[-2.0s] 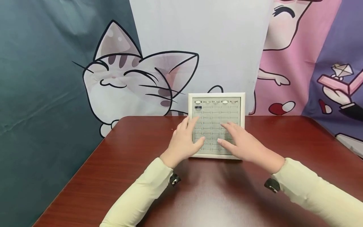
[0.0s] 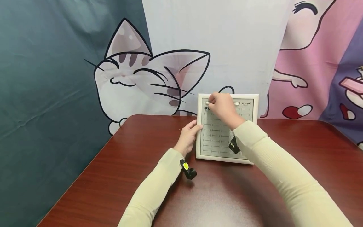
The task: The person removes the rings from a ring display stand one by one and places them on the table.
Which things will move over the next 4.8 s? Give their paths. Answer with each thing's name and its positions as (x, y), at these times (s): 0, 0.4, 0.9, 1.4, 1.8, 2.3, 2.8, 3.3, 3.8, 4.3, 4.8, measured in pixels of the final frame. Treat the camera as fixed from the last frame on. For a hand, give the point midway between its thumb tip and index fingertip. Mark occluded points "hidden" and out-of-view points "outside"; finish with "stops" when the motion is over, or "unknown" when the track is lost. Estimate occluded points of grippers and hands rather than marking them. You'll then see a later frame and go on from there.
wide silver band ring: (208, 103) (207, 103) (208, 103) (209, 103) (211, 102) (225, 101) (244, 112) (257, 119) (272, 130) (273, 141) (276, 151)
right hand: (210, 102) (210, 103) (211, 103) (212, 104) (215, 104) (228, 107) (245, 116) (259, 124) (273, 134) (274, 147) (276, 157)

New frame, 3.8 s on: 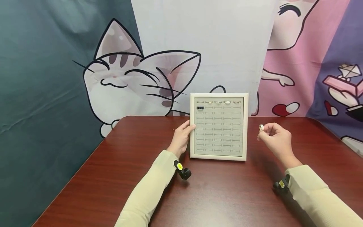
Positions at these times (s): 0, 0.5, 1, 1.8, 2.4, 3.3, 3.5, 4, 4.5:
wide silver band ring: (261, 127) (263, 138) (266, 148) (270, 155) (270, 155) (270, 157) (270, 157) (270, 157) hidden
right hand: (262, 131) (264, 144) (266, 153) (271, 161) (271, 162) (265, 148) (263, 144) (251, 126) (239, 113)

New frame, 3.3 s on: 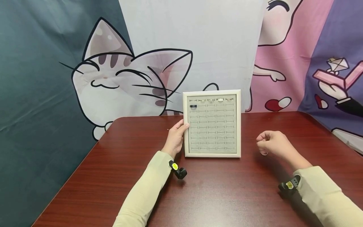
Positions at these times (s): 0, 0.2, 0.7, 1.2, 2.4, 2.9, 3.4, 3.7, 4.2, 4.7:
right hand: (259, 144) (257, 140) (244, 122) (232, 111) (207, 102) stops

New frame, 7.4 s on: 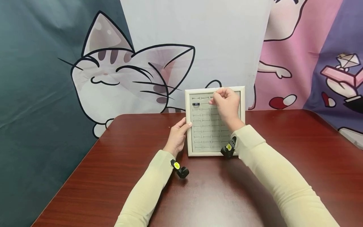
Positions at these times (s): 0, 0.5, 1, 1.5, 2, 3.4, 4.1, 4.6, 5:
thin gold ring: (214, 93) (227, 95) (239, 103) (248, 113) (272, 118) (284, 144) (279, 151) stops
right hand: (216, 94) (227, 99) (239, 106) (249, 116) (272, 122) (286, 148) (280, 155) stops

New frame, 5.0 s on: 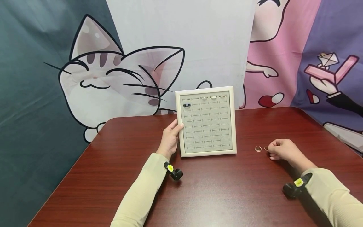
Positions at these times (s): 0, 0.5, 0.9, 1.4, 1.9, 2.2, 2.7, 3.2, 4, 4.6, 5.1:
right hand: (269, 151) (268, 142) (265, 136) (255, 125) (240, 117) (233, 112) (220, 103) (211, 99) (205, 100) stops

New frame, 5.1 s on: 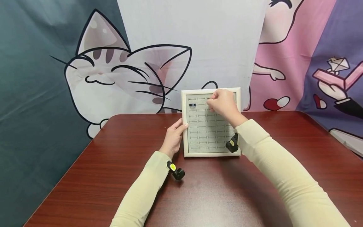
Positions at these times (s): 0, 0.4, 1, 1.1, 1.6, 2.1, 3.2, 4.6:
thin ring with small stone: (209, 99) (210, 99) (212, 99) (214, 99) (220, 101) (241, 108) (261, 128) (267, 154)
right hand: (211, 103) (212, 102) (216, 101) (217, 102) (223, 105) (242, 112) (263, 132) (270, 160)

